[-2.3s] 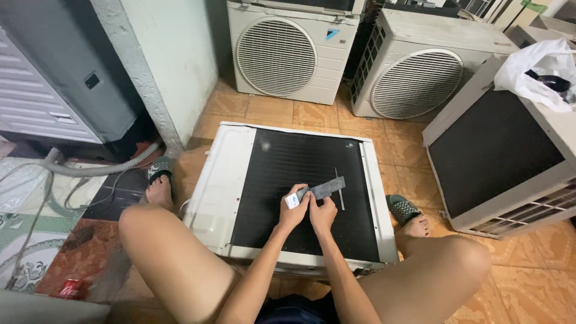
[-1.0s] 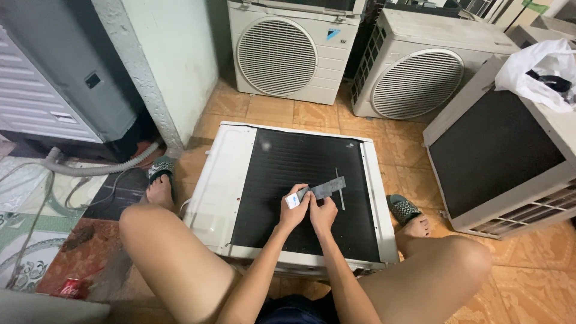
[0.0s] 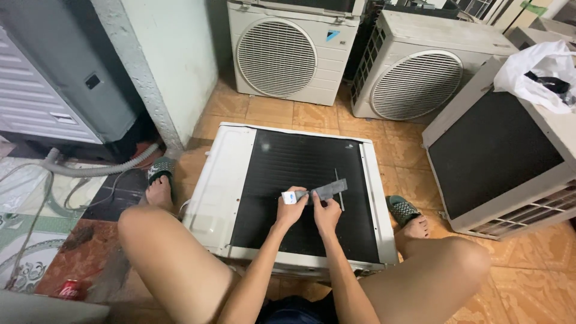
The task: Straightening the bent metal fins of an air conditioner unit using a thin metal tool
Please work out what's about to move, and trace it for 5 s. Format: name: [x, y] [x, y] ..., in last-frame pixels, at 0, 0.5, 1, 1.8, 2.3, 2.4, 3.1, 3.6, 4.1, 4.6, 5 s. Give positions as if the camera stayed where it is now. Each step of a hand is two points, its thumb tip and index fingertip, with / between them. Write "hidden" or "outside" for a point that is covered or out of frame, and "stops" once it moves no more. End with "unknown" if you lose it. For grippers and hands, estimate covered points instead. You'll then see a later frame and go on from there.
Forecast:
grey metal bracket with white label: [294, 196] [292, 192] [289, 191] [287, 188] [281, 184] [278, 181] [267, 201] [276, 208] [277, 212] stops
plain grey metal bracket: [328, 190] [328, 191] [322, 193] [327, 195] [333, 194] [333, 194] [332, 204] [322, 215] [318, 218] [315, 220] [313, 221]
left hand: [307, 196]/[305, 191] [306, 191]/[294, 189] [296, 182]/[289, 189] [305, 190]/[291, 184] [293, 186]/[286, 183] [290, 184]/[282, 182] [280, 208]/[271, 193] [286, 213]/[281, 205] [289, 218]/[282, 210] stops
right hand: [315, 192]/[318, 209] [320, 188]/[317, 210] [306, 194]/[311, 216] [315, 191]/[312, 207] [321, 193]/[323, 196] [321, 195]/[323, 196] [324, 203]/[327, 206] [309, 218]/[314, 213] [307, 220]/[308, 219] [302, 221]/[305, 223] [301, 221]/[306, 226]

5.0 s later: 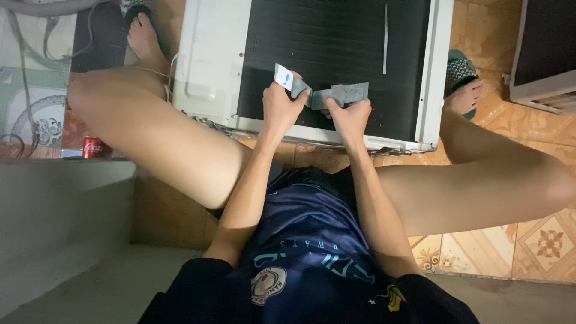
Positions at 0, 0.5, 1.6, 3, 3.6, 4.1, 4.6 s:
grey metal bracket with white label: [292, 83] [292, 83] [292, 83] [279, 96] [281, 100] [286, 92] [276, 86]
plain grey metal bracket: [339, 95] [338, 96] [338, 97] [347, 110] [332, 113] [301, 101] [290, 92]
left hand: [308, 92]/[300, 81] [309, 92]/[300, 80] [308, 92]/[300, 80] [294, 103]/[288, 93] [297, 109]/[289, 98] [308, 89]/[293, 79] [288, 83]/[285, 77]
right hand: [323, 95]/[329, 101] [326, 98]/[330, 96] [330, 101]/[332, 89] [334, 112]/[339, 103] [318, 115]/[322, 104] [332, 92]/[332, 72] [386, 61]/[388, 59]

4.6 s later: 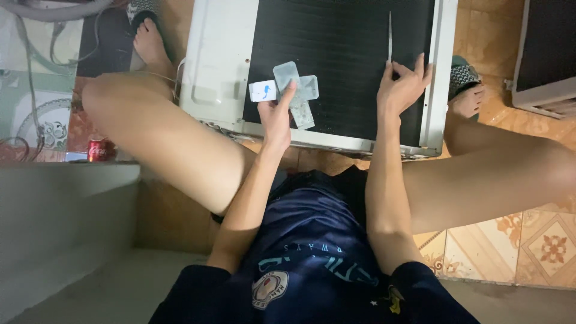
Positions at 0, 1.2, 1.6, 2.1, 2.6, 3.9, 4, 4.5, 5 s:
grey metal bracket with white label: [281, 89] [203, 74] [212, 85] [300, 96] [280, 114] [279, 109] stops
plain grey metal bracket: [294, 95] [224, 55] [231, 53] stops
thin metal tweezers: [390, 40] [382, 56] [365, 75] [357, 106] [351, 126] [343, 125] [346, 124] [346, 119] [341, 119]
left hand: [292, 87]/[290, 80] [208, 63]/[190, 55] [221, 79]/[213, 73] [299, 94]/[300, 79] [284, 114]/[285, 100] [281, 111]/[283, 98] stops
right hand: [389, 66]/[391, 63] [414, 60]/[408, 60] [416, 66]/[395, 70] [331, 101]/[335, 102] [319, 130]/[320, 124] [311, 127]/[315, 122] [313, 125]/[317, 121] stops

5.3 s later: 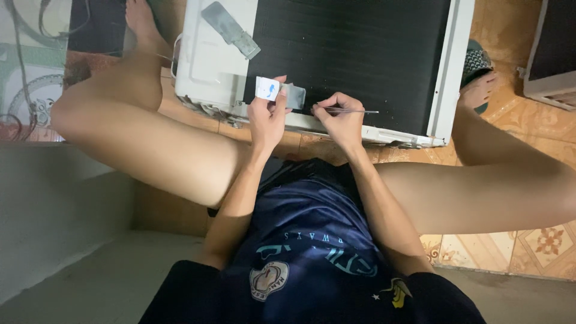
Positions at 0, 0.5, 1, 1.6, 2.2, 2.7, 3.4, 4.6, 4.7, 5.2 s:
grey metal bracket with white label: [280, 93] [278, 93] [278, 93] [276, 93] [270, 86] stops
thin metal tweezers: [346, 110] [343, 110] [343, 109] [362, 101] [362, 101] [357, 98] [381, 85] [395, 92] [393, 92] [370, 104]
left hand: [283, 93]/[284, 80] [282, 93]/[284, 80] [282, 93]/[284, 79] [278, 91]/[260, 68] [288, 88]/[273, 75] [312, 100]/[313, 98] [306, 95]/[305, 87] [78, 96]/[43, 95] [127, 81]/[101, 72] [331, 94]/[329, 89]
right hand: [315, 109]/[318, 104] [314, 108]/[317, 105] [310, 107]/[315, 106] [335, 86]/[337, 92] [340, 84]/[341, 96] [332, 92]/[334, 89] [382, 75]/[375, 79] [381, 86]/[386, 80] [380, 90]/[384, 84] [346, 108]/[358, 95]

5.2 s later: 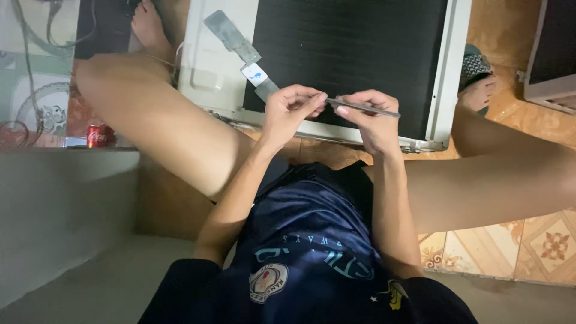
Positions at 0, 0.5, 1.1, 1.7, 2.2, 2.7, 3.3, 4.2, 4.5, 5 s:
thin metal tweezers: [362, 107] [363, 106] [356, 109] [344, 114] [342, 114] [343, 114] [341, 115] [364, 104] stops
left hand: [322, 98]/[321, 93] [321, 99]/[306, 78] [285, 81]/[272, 66] [287, 81]/[275, 68] [287, 82]/[274, 68] [287, 82]/[275, 69] [287, 81]/[274, 68] [320, 105]/[320, 98] [307, 89]/[307, 87] [277, 75]/[282, 70]
right hand: [339, 112]/[350, 99] [346, 105]/[354, 102] [342, 109]/[345, 106] [331, 115]/[333, 112] [330, 115]/[334, 112] [330, 116]/[333, 112] [329, 116]/[331, 114] [355, 95]/[357, 98] [364, 91]/[363, 96] [353, 102]/[358, 94]

